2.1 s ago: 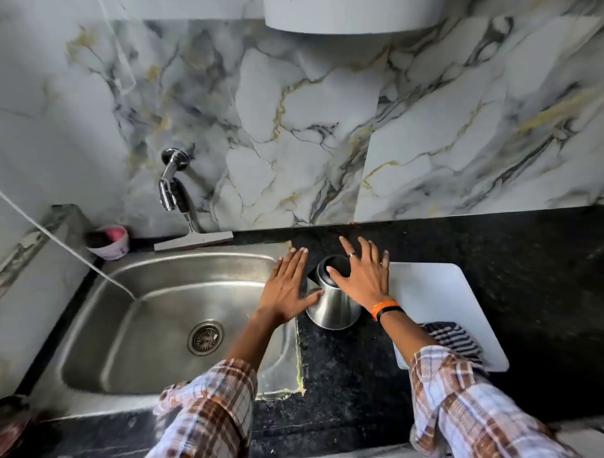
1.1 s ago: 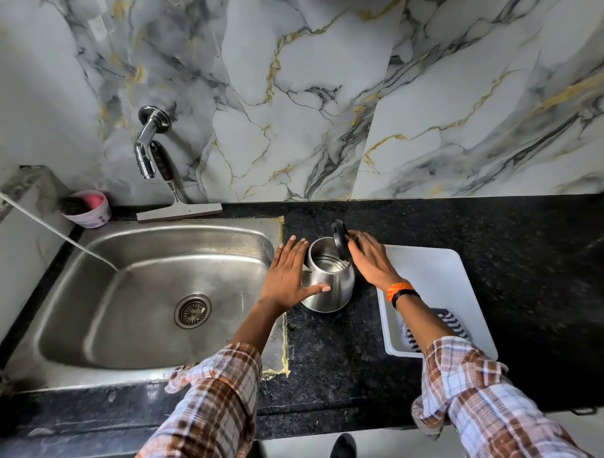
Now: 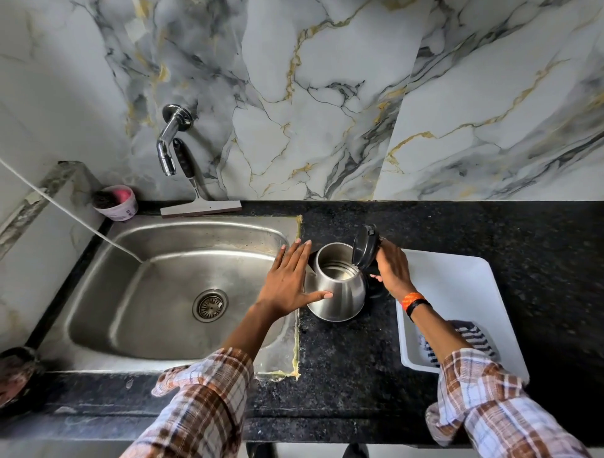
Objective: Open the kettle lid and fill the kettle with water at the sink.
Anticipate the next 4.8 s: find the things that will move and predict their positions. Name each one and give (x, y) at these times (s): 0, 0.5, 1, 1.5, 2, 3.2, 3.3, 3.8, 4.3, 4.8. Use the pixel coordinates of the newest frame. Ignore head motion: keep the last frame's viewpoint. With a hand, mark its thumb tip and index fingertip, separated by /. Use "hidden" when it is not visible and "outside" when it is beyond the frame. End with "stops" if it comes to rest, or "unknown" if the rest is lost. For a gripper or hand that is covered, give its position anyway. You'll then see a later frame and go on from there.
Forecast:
steel electric kettle: (339, 286) (253, 262) (200, 230) (192, 220) (186, 218) (186, 221) (186, 222) (186, 222) (186, 221) (191, 221)
black hinged kettle lid: (364, 246) (263, 213) (191, 183) (182, 174) (176, 171) (175, 175) (176, 175) (176, 175) (175, 174) (182, 174)
chrome tap handle: (165, 158) (165, 158) (165, 158) (170, 155) (163, 154) (157, 153) stops
left hand: (331, 293)/(307, 241) (209, 247)/(186, 215) (179, 173)/(158, 154) (177, 169)/(179, 176) (175, 165)/(170, 180) (177, 169)/(174, 170) (176, 169)/(174, 170) (177, 171)/(165, 162) (183, 167)/(165, 168) (180, 163)/(169, 168)
right hand: (376, 244)/(364, 248) (278, 212)/(281, 210) (210, 185)/(219, 188) (201, 175)/(211, 179) (195, 172)/(206, 177) (193, 175)/(208, 184) (193, 174)/(209, 184) (193, 174)/(209, 187) (194, 174)/(208, 184) (202, 175)/(216, 183)

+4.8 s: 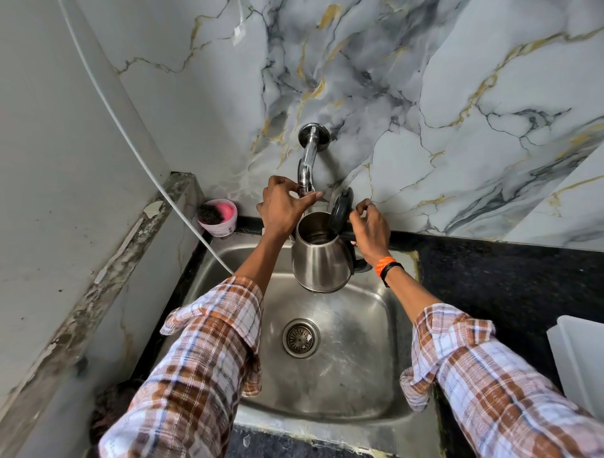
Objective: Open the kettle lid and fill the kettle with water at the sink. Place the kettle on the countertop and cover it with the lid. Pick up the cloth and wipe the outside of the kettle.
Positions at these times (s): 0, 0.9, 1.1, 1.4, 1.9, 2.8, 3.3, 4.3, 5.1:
steel electric kettle: (322, 257) (323, 257) (327, 259) (332, 262) (347, 272) (533, 366) (535, 368) (520, 362) (520, 362)
black hinged kettle lid: (341, 211) (341, 210) (347, 213) (353, 217) (376, 226) (582, 320) (555, 323) (521, 326) (521, 326)
chrome tap handle: (305, 179) (304, 179) (304, 179) (303, 181) (306, 185) (319, 189) stops
left hand: (322, 192)/(301, 194) (317, 193)/(307, 194) (317, 193)/(307, 197) (324, 195)/(306, 198) (326, 200)/(297, 201) (548, 389)/(502, 329) (574, 395)/(507, 331) outside outside
right hand: (351, 210)/(355, 216) (351, 211)/(356, 217) (356, 212)/(361, 220) (362, 217)/(368, 224) (389, 228)/(391, 234) outside/(588, 313) (586, 334)/(585, 328) outside outside

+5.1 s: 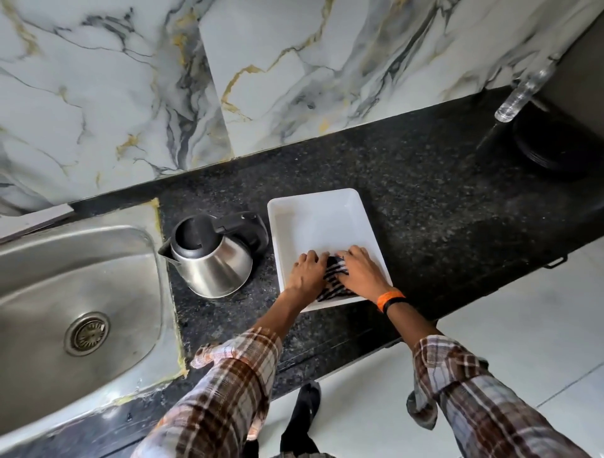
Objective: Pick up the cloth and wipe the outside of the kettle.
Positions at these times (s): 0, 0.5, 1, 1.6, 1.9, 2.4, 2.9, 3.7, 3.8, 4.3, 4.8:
steel electric kettle: (212, 258) (212, 258) (212, 258) (209, 261) (204, 265) (206, 263) (203, 264) (206, 262) (204, 257) (203, 256) (203, 248)
checkered cloth: (334, 278) (281, 275) (192, 279) (198, 267) (182, 254) (180, 256) (186, 219) (203, 281) (203, 275) (204, 280) (212, 284)
left hand: (325, 279)/(324, 252) (253, 276)/(250, 251) (165, 295)/(152, 259) (194, 264)/(170, 269) (154, 253)/(176, 242) (159, 255)/(178, 242) (169, 219)/(188, 221) (200, 283)/(175, 274) (206, 275)/(170, 260) (212, 288)/(175, 267) (208, 309)/(183, 269)
right hand: (339, 274)/(337, 256) (263, 270)/(260, 260) (170, 236)/(170, 234) (171, 243)/(183, 215) (172, 243)/(185, 217) (171, 243)/(185, 215) (172, 242)/(189, 214) (174, 240)/(187, 214) (174, 240)/(186, 213) (176, 232)/(179, 208) (211, 291)/(225, 273)

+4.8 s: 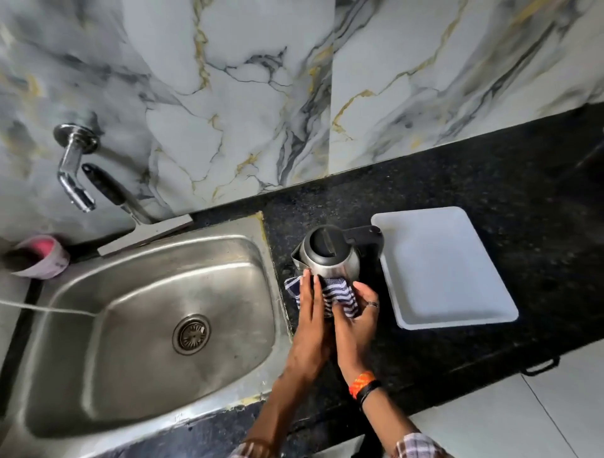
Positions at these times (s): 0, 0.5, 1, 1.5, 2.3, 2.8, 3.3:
steel electric kettle: (328, 259) (335, 266) (328, 275) (335, 273) (326, 263) stops
checkered cloth: (327, 295) (326, 300) (352, 263) (348, 287) (355, 298) (393, 288) (445, 290)
left hand: (334, 319)/(315, 279) (348, 255)/(348, 216) (345, 245)/(349, 221) (347, 246)/(351, 222) (342, 299)/(342, 269) (370, 301)/(367, 289) (427, 281)/(419, 270)
right hand: (337, 301)/(350, 285) (338, 310)/(341, 303) (358, 268)/(372, 250) (364, 275)/(365, 268) (355, 275)/(361, 267) (406, 269)/(406, 264) (460, 291)/(450, 274)

